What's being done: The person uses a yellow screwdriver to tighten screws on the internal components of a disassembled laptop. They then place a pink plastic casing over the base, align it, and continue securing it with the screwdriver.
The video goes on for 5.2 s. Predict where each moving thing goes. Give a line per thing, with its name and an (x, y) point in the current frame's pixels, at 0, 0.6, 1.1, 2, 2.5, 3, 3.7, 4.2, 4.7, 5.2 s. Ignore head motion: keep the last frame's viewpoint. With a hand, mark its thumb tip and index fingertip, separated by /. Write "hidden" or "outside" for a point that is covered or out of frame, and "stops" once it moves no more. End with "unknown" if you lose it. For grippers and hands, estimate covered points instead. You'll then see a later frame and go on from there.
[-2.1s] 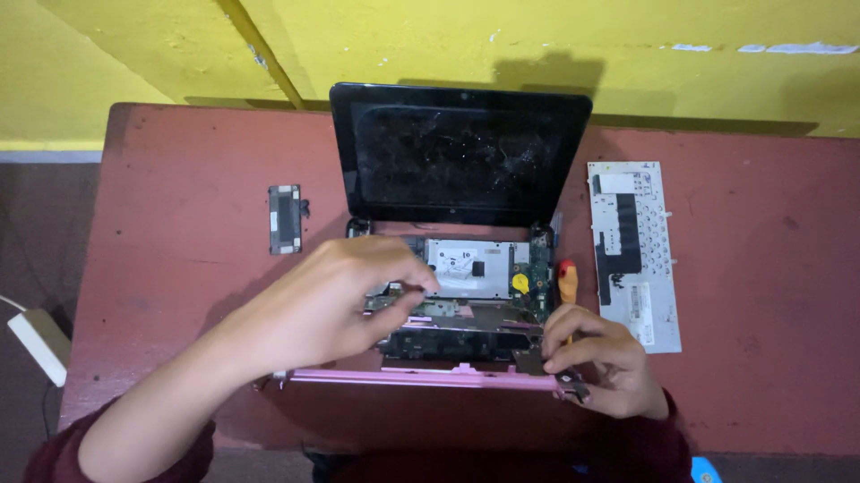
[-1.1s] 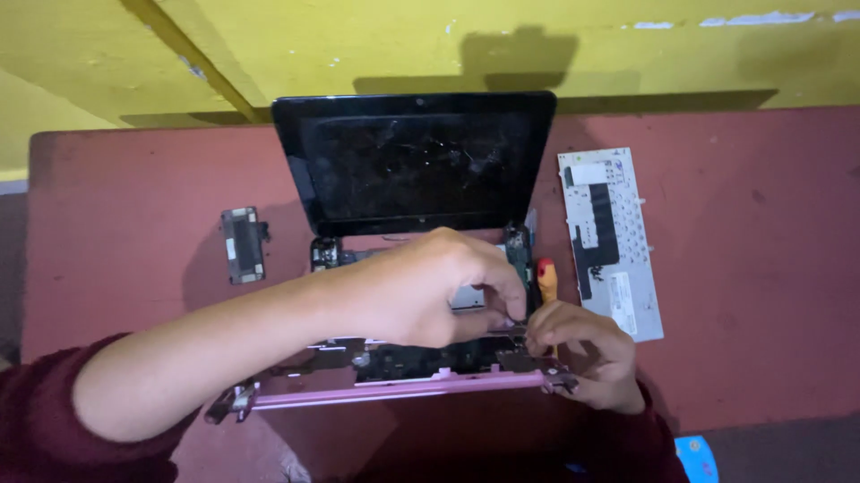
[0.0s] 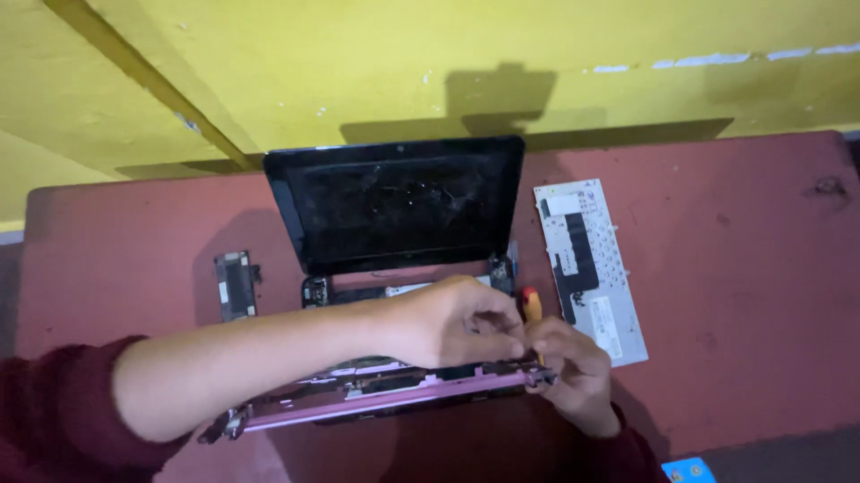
pink plastic laptop top casing: (383, 386) (378, 377) (361, 395) (373, 395) stops
left hand: (522, 347)/(517, 347) (461, 383)/(463, 371) (483, 382)/(483, 372) (490, 390)/(488, 384) (499, 400)/(493, 407) (506, 401)/(494, 419) stops
right hand: (531, 378)/(538, 340) (517, 387)/(516, 351) (505, 368)/(495, 363) (525, 385)/(512, 387) (523, 388)/(518, 393) (528, 401)/(521, 405) (531, 397)/(518, 402) (528, 401)/(524, 403) stops

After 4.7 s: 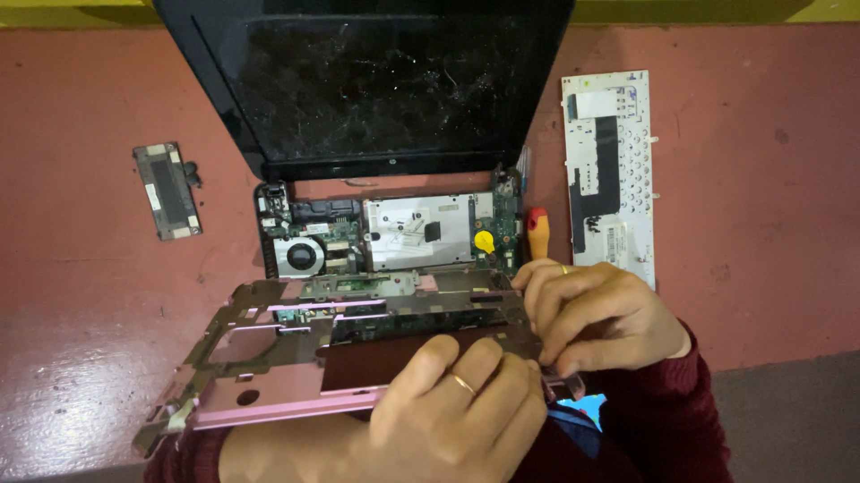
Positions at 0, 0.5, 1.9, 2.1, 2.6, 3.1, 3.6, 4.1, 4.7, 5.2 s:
pink plastic laptop top casing: (370, 341) (369, 343) (374, 335) (374, 335) (380, 349) (410, 269) (409, 300) (418, 309) (432, 282) (423, 285)
left hand: (539, 378)/(518, 391) (542, 380)/(519, 395) (547, 368)/(521, 385) (546, 370)/(521, 387) (542, 386)/(526, 389) (527, 212)/(531, 213) (284, 298)/(265, 267) (289, 272)/(256, 260) (307, 275)/(293, 284) (293, 279)/(285, 288)
right hand: (558, 373)/(543, 364) (561, 375)/(546, 367) (564, 368)/(553, 362) (562, 365)/(551, 361) (572, 360)/(575, 359) (605, 224)/(570, 235) (566, 245)/(565, 220) (574, 269)/(580, 254) (554, 230)/(571, 220) (566, 235)/(565, 217)

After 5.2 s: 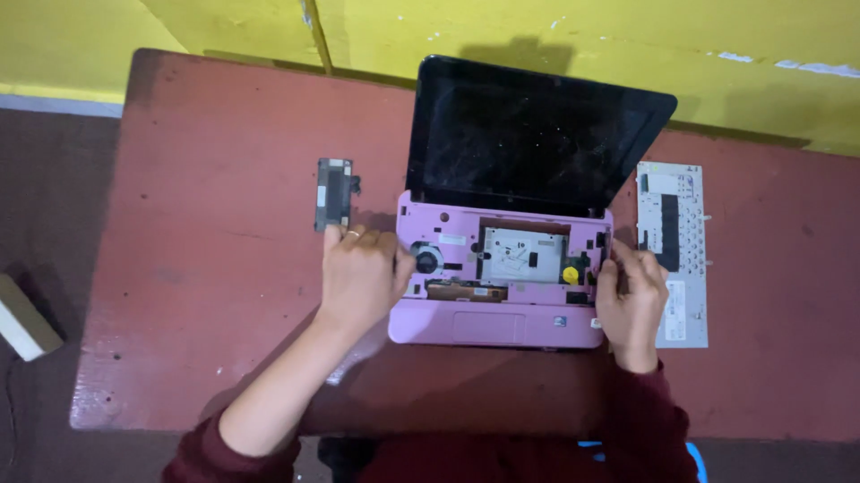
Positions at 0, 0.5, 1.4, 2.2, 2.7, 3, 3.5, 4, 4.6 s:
pink plastic laptop top casing: (500, 275) (503, 291) (496, 288) (494, 294) (494, 296) (496, 296) (499, 295) (497, 304) (500, 294)
left hand: (399, 253)/(388, 261) (400, 255)/(388, 280) (403, 255)/(407, 216) (422, 329)/(419, 225) (387, 361)/(421, 228) (385, 360)/(422, 228) (406, 363)/(429, 222) (395, 369)/(429, 230) (412, 356)/(432, 228)
right hand: (611, 263)/(612, 247) (602, 272)/(608, 257) (596, 278)/(600, 267) (562, 339)/(598, 242) (571, 339)/(597, 244) (571, 344)/(601, 245) (581, 277)/(591, 237) (582, 288)/(590, 255) (630, 262)/(610, 232)

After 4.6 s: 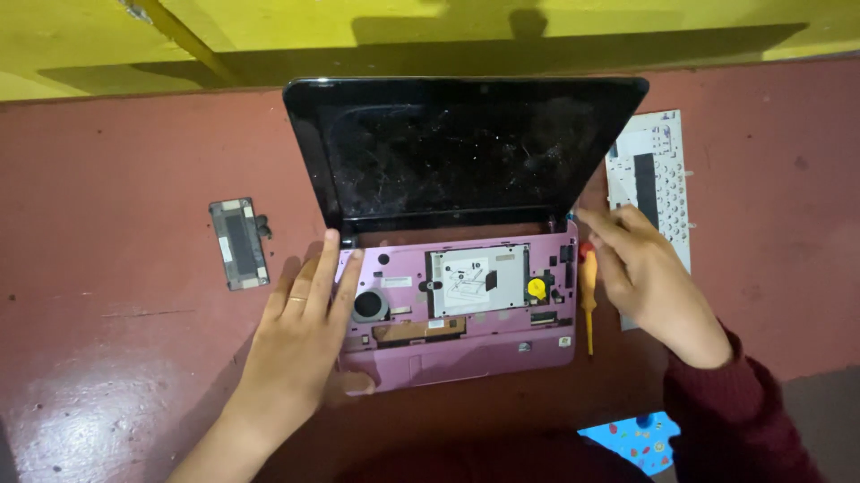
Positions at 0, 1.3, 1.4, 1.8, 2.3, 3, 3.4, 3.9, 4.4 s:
pink plastic laptop top casing: (457, 309) (418, 312) (421, 310) (425, 309) (428, 306) (428, 306) (422, 311) stops
left hand: (373, 386)/(358, 255) (515, 370)/(510, 327) (514, 367)/(513, 325) (525, 363)/(518, 317) (519, 366)/(512, 319) (316, 302)/(280, 271) (290, 274)/(284, 272) (289, 272)/(282, 268) (388, 409)/(365, 331)
right hand: (603, 243)/(577, 207) (535, 223)/(539, 235) (538, 222)/(543, 233) (542, 219)/(554, 236) (543, 220)/(554, 238) (455, 377)/(462, 334) (446, 378)/(453, 339) (466, 363)/(470, 329) (478, 369)/(503, 286)

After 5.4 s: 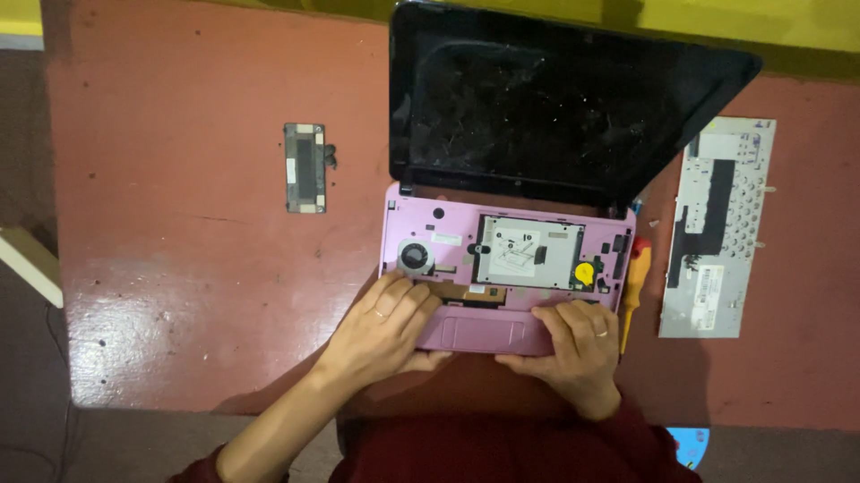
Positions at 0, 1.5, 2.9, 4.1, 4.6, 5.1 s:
pink plastic laptop top casing: (501, 278) (496, 268) (500, 257) (507, 222) (507, 218) (516, 242)
left hand: (456, 355)/(436, 298) (449, 345)/(420, 273) (441, 324)/(375, 263) (460, 300)/(376, 211) (456, 302)/(385, 202) (449, 303)/(392, 233)
right hand: (495, 357)/(543, 311) (637, 315)/(658, 301) (639, 242)/(641, 253) (629, 169)/(634, 148) (619, 169)/(632, 144) (631, 194)/(640, 164)

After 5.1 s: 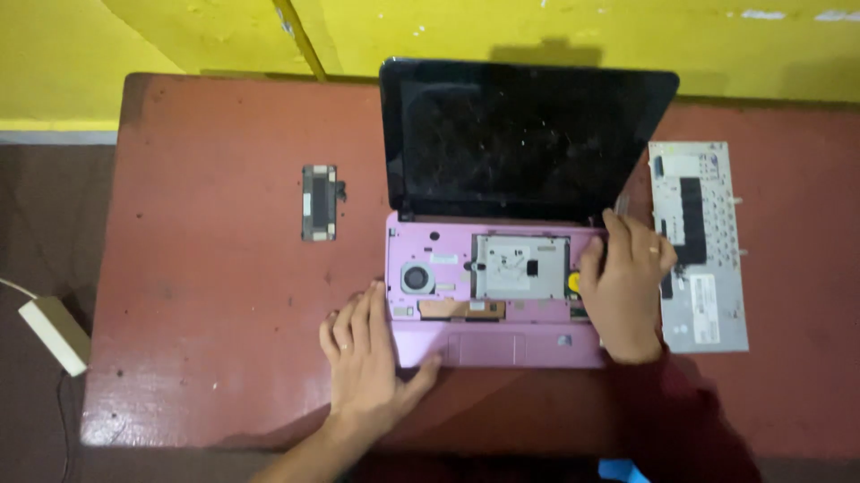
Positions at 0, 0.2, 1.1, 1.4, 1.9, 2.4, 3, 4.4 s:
pink plastic laptop top casing: (497, 291) (492, 286) (487, 292) (490, 297) (478, 291) (481, 286) (479, 287) (475, 263)
left hand: (436, 355)/(378, 288) (434, 314)/(379, 245) (423, 269)/(415, 221) (405, 270)/(405, 216) (398, 263)/(397, 214) (379, 357)/(398, 224) (377, 356)/(395, 219) (527, 206)/(515, 208)
right hand: (599, 239)/(602, 213) (587, 237)/(599, 209) (581, 239)/(595, 224) (607, 248)/(595, 223) (584, 248)/(573, 221) (558, 289)/(571, 218) (562, 332)/(566, 216) (570, 340)/(569, 203)

